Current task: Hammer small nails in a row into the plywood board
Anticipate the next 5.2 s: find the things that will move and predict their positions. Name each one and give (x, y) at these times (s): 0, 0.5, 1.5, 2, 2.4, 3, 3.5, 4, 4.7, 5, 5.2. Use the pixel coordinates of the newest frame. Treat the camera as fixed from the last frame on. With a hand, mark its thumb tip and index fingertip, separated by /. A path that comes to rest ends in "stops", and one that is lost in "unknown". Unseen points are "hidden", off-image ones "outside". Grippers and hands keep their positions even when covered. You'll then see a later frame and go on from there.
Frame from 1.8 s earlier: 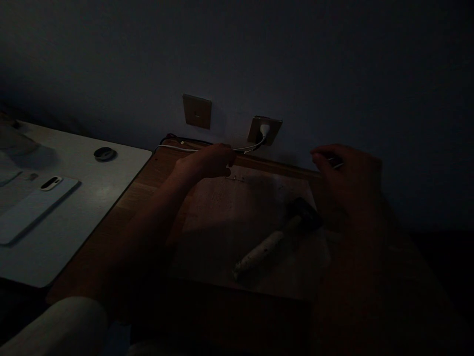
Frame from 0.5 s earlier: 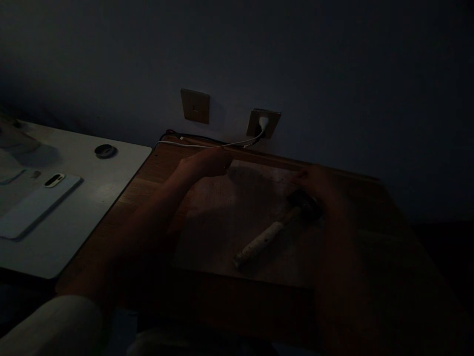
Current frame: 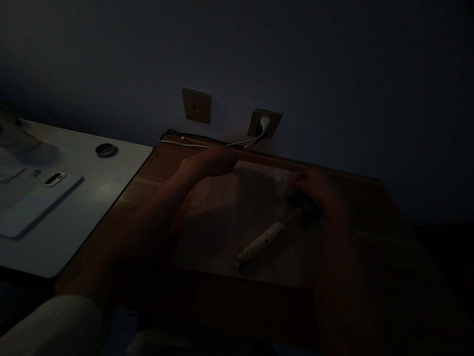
left hand: (228, 165)/(231, 169) (232, 163)/(235, 169) (233, 166)/(235, 172) (233, 167)/(235, 172) (232, 169)/(235, 173) (235, 169)/(234, 172) (241, 188)/(244, 193) (239, 192)/(245, 197) (240, 173)/(244, 169) (239, 172)/(244, 176) (239, 171)/(242, 177)
right hand: (292, 184)/(292, 187) (292, 182)/(290, 183) (284, 179)/(282, 181) (279, 180)/(279, 181) (279, 180)/(280, 183) (282, 179)/(278, 182) (264, 193)/(256, 195) (255, 196)/(250, 193) (274, 174)/(271, 173) (271, 177)/(270, 180) (273, 178)/(270, 182)

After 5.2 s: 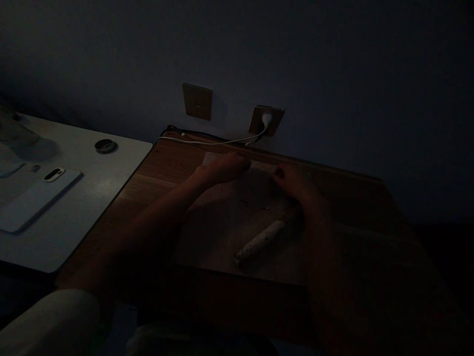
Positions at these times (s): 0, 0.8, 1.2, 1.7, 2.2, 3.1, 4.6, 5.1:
left hand: (240, 169)/(242, 174) (248, 164)/(248, 164) (249, 156)/(250, 161) (247, 172)/(253, 173) unknown
right hand: (274, 176)/(271, 180) (268, 172)/(266, 171) (265, 172)/(258, 171) (264, 175)/(256, 174) (269, 168)/(260, 166) (272, 162)/(266, 157) (294, 157)/(291, 147) (327, 239)/(327, 234)

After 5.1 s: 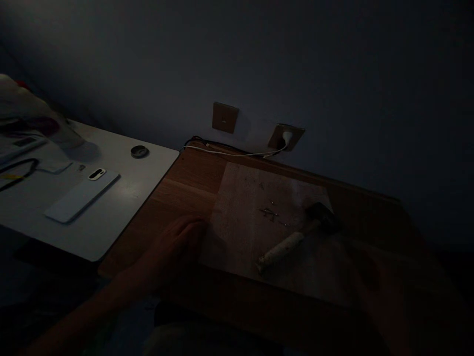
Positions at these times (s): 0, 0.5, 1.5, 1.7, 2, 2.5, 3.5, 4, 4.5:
rubber mallet with taped wooden handle: (302, 235) (302, 235) (302, 235) (302, 235) (302, 235) (302, 235) (294, 249) (291, 237) (235, 153)
square plywood board: (273, 229) (273, 229) (265, 228) (250, 225) (216, 217) (196, 208) (264, 240) stops
left hand: (196, 239)/(207, 228) (265, 206)/(268, 190) (204, 223)/(203, 214) (182, 211)/(181, 210) (154, 207)/(146, 206) (132, 196)/(129, 200) (250, 277)/(255, 263) (270, 253)/(274, 241) (215, 190)/(209, 184)
right hand: (346, 254)/(346, 249) (346, 263)/(351, 261) (342, 274)/(343, 274) (328, 275)/(328, 270) (289, 263)/(292, 258) (259, 251)/(263, 243) (346, 266)/(351, 273) (343, 268)/(344, 274) (319, 236)/(317, 236)

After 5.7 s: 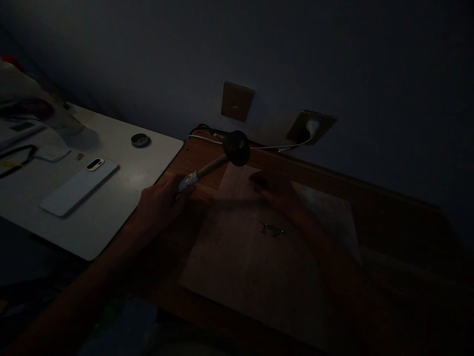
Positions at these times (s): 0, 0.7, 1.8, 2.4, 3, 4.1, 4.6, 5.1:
rubber mallet with taped wooden handle: (208, 169) (215, 175) (212, 173) (207, 170) (219, 177) (228, 175) stops
left hand: (191, 187)/(186, 180) (194, 192)/(190, 186) (194, 192)/(188, 183) (192, 191)/(188, 183) (198, 197)/(195, 188) (212, 192)/(204, 183) (209, 195)/(204, 186) (209, 196)/(205, 187)
right hand: (251, 184)/(246, 183) (251, 186)/(247, 176) (279, 210)/(270, 207) (263, 187)/(255, 181) (262, 187)/(255, 179) (244, 222)/(238, 226) (277, 188)/(271, 185) (272, 190)/(265, 188)

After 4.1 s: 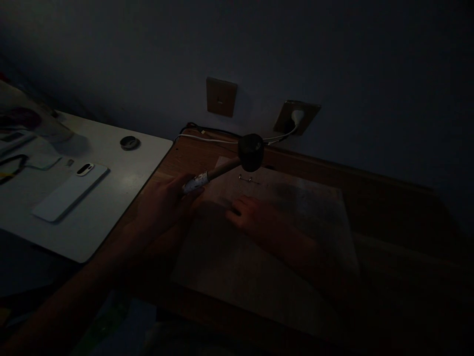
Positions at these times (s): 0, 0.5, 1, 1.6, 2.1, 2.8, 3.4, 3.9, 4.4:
rubber mallet with taped wooden handle: (219, 172) (218, 174) (219, 175) (221, 176) (235, 184) (230, 178) (231, 178) (230, 180) (226, 177)
left hand: (199, 188)/(193, 181) (198, 192)/(194, 183) (197, 193)/(195, 185) (201, 194)/(197, 186) (211, 199)/(209, 192) (210, 196)/(207, 189) (209, 198)/(208, 190) (208, 198)/(207, 193) (206, 196)/(206, 189)
right hand: (235, 217)/(229, 221) (266, 180)/(261, 178) (262, 184)/(255, 182) (259, 183)/(256, 175) (269, 185)/(271, 170) (256, 225)/(246, 227) (258, 222)/(249, 227) (246, 223)/(239, 225) (271, 197)/(265, 196)

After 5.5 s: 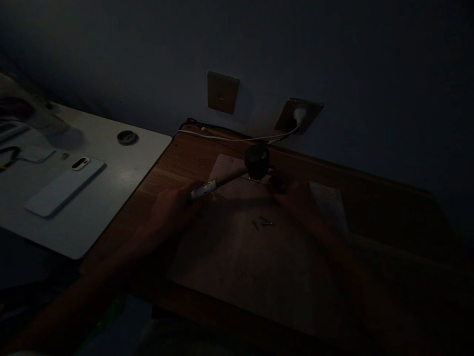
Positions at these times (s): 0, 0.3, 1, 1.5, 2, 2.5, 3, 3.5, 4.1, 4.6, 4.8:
rubber mallet with taped wooden handle: (227, 178) (229, 178) (246, 181) (247, 181) (247, 183) (248, 182) (249, 182) (248, 182) (258, 178) (253, 172) (256, 176)
left hand: (205, 196)/(204, 188) (207, 197)/(207, 189) (222, 195)/(218, 186) (223, 199)/(220, 188) (223, 200)/(222, 190) (223, 201)/(223, 191) (224, 201)/(224, 192) (224, 201)/(223, 192) (233, 192)/(229, 184) stops
right hand: (269, 184)/(263, 175) (270, 184)/(265, 171) (289, 195)/(290, 181) (276, 219)/(264, 213) (285, 189)/(281, 186) (279, 185)/(278, 182) (279, 188)/(276, 182) (278, 187)/(276, 183) (281, 193)/(287, 174) (272, 221)/(257, 218) (263, 222)/(254, 226)

